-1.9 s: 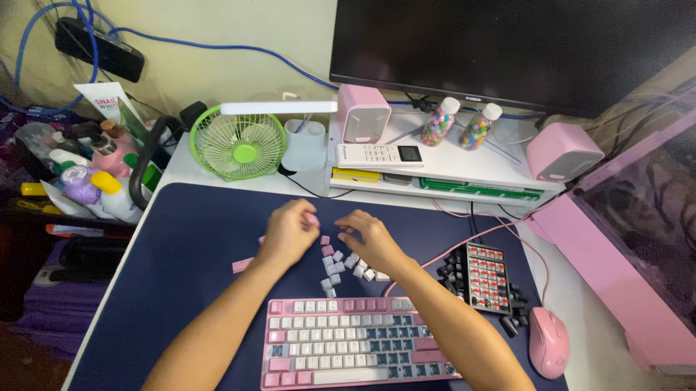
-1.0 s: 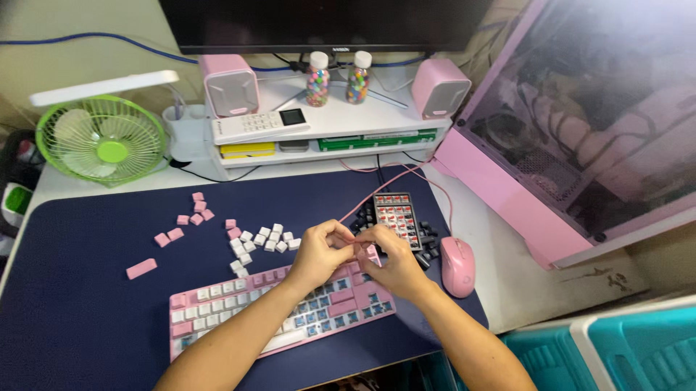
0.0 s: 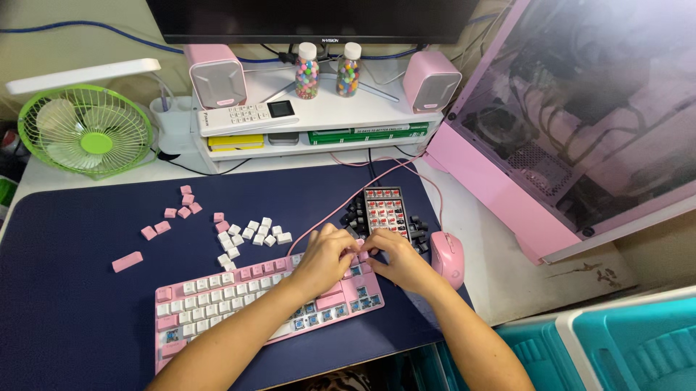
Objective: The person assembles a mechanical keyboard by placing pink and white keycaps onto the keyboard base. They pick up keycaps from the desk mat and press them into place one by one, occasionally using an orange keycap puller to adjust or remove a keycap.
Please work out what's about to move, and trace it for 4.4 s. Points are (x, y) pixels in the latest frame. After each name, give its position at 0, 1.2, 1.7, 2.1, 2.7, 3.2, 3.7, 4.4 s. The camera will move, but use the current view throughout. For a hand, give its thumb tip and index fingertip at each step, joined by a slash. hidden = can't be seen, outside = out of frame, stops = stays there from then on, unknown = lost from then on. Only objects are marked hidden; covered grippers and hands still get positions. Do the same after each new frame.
left hand: (353, 255)/(357, 252) (362, 258)/(360, 257) (360, 261)/(359, 259) (343, 242)/(352, 244) (330, 247)/(334, 245) (318, 250)/(320, 254) (262, 238)/(264, 237) (170, 221)/(177, 207)
right hand: (366, 262)/(364, 252) (369, 257)/(365, 252) (366, 259)/(368, 256) (367, 257)/(369, 253) (361, 258)/(357, 256) (342, 258)/(337, 254) (279, 236)/(277, 233) (249, 209)/(240, 206)

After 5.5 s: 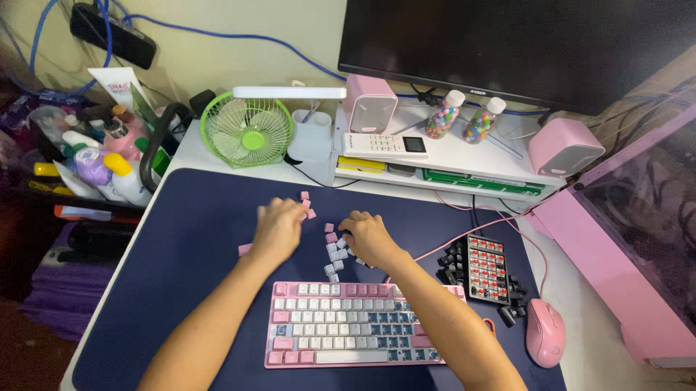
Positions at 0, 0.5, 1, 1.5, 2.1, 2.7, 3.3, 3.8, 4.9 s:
small pink keycap: (304, 195) (304, 195) (308, 205) (312, 216) (415, 255) (452, 301) (455, 305) (460, 316) (456, 317)
left hand: (297, 220)/(306, 212) (264, 219)/(271, 212) (268, 221)/(271, 212) (307, 213)/(310, 210) (410, 252)/(406, 249) (448, 301)/(449, 296) (450, 315)/(455, 300) (450, 316)/(455, 310) (447, 324)/(448, 322)
right hand: (347, 238)/(342, 230) (325, 220)/(320, 212) (303, 200)/(307, 192) (310, 223)/(307, 208) (418, 266)/(418, 250) (458, 315)/(462, 297) (460, 318)/(465, 301) (463, 329)/(466, 316) (458, 329)/(460, 325)

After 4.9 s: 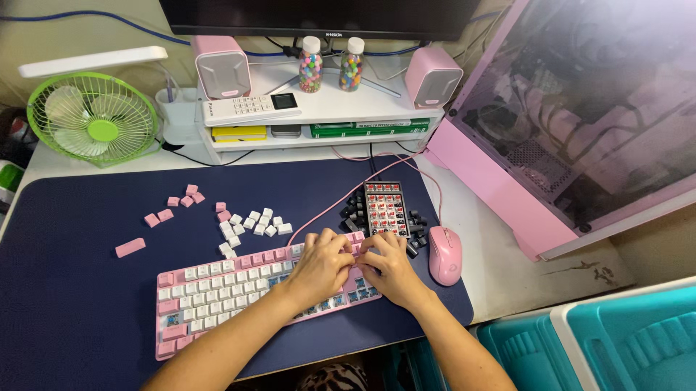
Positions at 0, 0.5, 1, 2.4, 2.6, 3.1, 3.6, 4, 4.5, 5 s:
small pink keycap: (186, 201) (186, 201) (186, 201) (186, 201) (186, 201) (186, 201) (186, 201) (186, 201) (207, 212) (231, 225)
small pink keycap: (198, 197) (198, 197) (198, 197) (198, 197) (198, 197) (198, 197) (206, 201) (203, 203) (205, 206) (264, 220)
left hand: (349, 268)/(352, 266) (339, 257)/(344, 253) (330, 257)/(335, 255) (186, 223)/(192, 214) (155, 218)/(160, 207) (164, 220)/(166, 203) (172, 220)/(172, 204) (176, 223)/(175, 206) (192, 204)/(193, 189) (234, 232)/(237, 221)
right hand: (360, 269)/(359, 265) (365, 263)/(363, 258) (365, 254)/(360, 246) (272, 208)/(266, 207) (255, 210)/(250, 206) (205, 206)/(199, 196) (212, 204)/(206, 196) (209, 207)/(203, 198) (211, 214)/(203, 201) (266, 226)/(264, 214)

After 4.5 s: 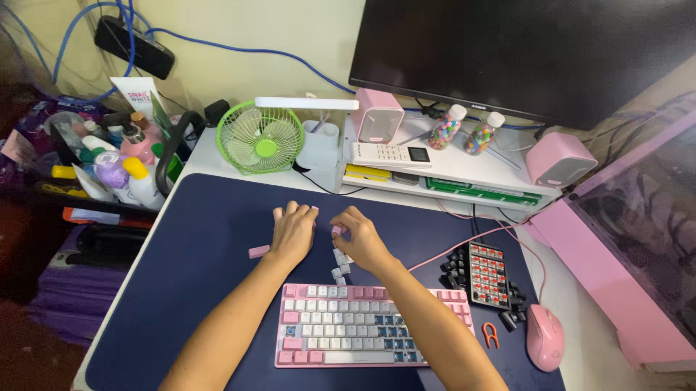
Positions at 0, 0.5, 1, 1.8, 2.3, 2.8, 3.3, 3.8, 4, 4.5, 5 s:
small pink keycap: (331, 235) (354, 254) (444, 339) (448, 337) (449, 339) (452, 339) (448, 337) (448, 341) (449, 340) (453, 342) hidden
small pink keycap: (336, 230) (390, 258) (454, 336) (460, 339) (466, 348) (466, 351) (466, 355) (467, 350) (468, 350) (478, 344) (474, 337)
left hand: (313, 224)/(317, 211) (354, 260)/(359, 251) (444, 349)/(451, 335) (449, 346)/(453, 332) (450, 345)/(454, 334) (455, 345)/(454, 332) (452, 345)/(452, 332) (451, 349)/(452, 338) (452, 348)/(453, 337) (457, 350)/(456, 341) (458, 344)/(455, 338)
right hand: (334, 238)/(332, 225) (387, 264)/(386, 251) (449, 343)/(451, 327) (452, 350)/(459, 337) (452, 351)/(470, 347) (451, 354)/(469, 350) (455, 362)/(460, 341) (457, 359)/(465, 345) (459, 360)/(466, 345) (468, 352)/(475, 338) (466, 345)/(472, 331)

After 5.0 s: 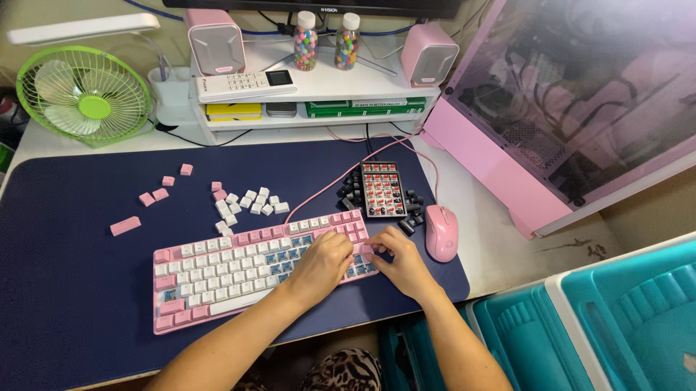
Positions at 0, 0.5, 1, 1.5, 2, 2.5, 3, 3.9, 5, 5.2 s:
small pink keycap: (367, 250) (332, 227) hidden hidden hidden hidden hidden hidden hidden hidden
small pink keycap: (167, 180) (167, 180) (167, 180) hidden hidden hidden (206, 184) (346, 274) hidden hidden
small pink keycap: (216, 186) (216, 186) (216, 186) (216, 186) (213, 183) (215, 182) (213, 176) (376, 257) stops
left hand: (354, 261)/(349, 256) (323, 242)/(322, 238) (176, 201)/(173, 188) (175, 180)/(180, 174) (177, 180)/(179, 171) (186, 179)/(184, 173) (208, 183)/(213, 179) (346, 281)/(351, 269) (349, 277)/(349, 267) (348, 274)/(347, 266)
right hand: (366, 260)/(368, 245) (332, 237)/(330, 220) (223, 202)/(218, 193) (222, 171)/(216, 171) (216, 185)/(222, 182) (219, 183)/(217, 177) (220, 185)/(216, 171) (377, 266)/(372, 253) (380, 265)/(378, 251) (384, 268)/(380, 252)

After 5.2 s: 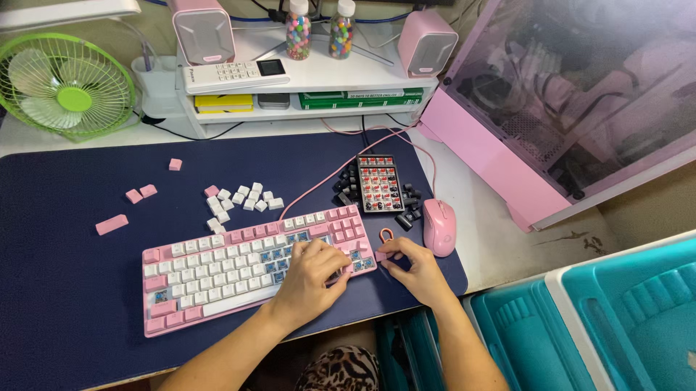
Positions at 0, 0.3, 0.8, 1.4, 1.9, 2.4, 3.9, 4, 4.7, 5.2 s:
small pink keycap: (381, 256) (381, 260) (363, 265) (361, 264) (360, 266) (361, 268) (381, 259) stops
right hand: (386, 267)/(381, 250) (386, 270)/(382, 256) (367, 278)/(367, 262) (370, 274)/(365, 258) (366, 276)/(361, 263) (364, 276)/(361, 263) (385, 261)/(384, 252) (392, 262)/(390, 254) (381, 271)/(383, 259) (382, 272)/(388, 262)

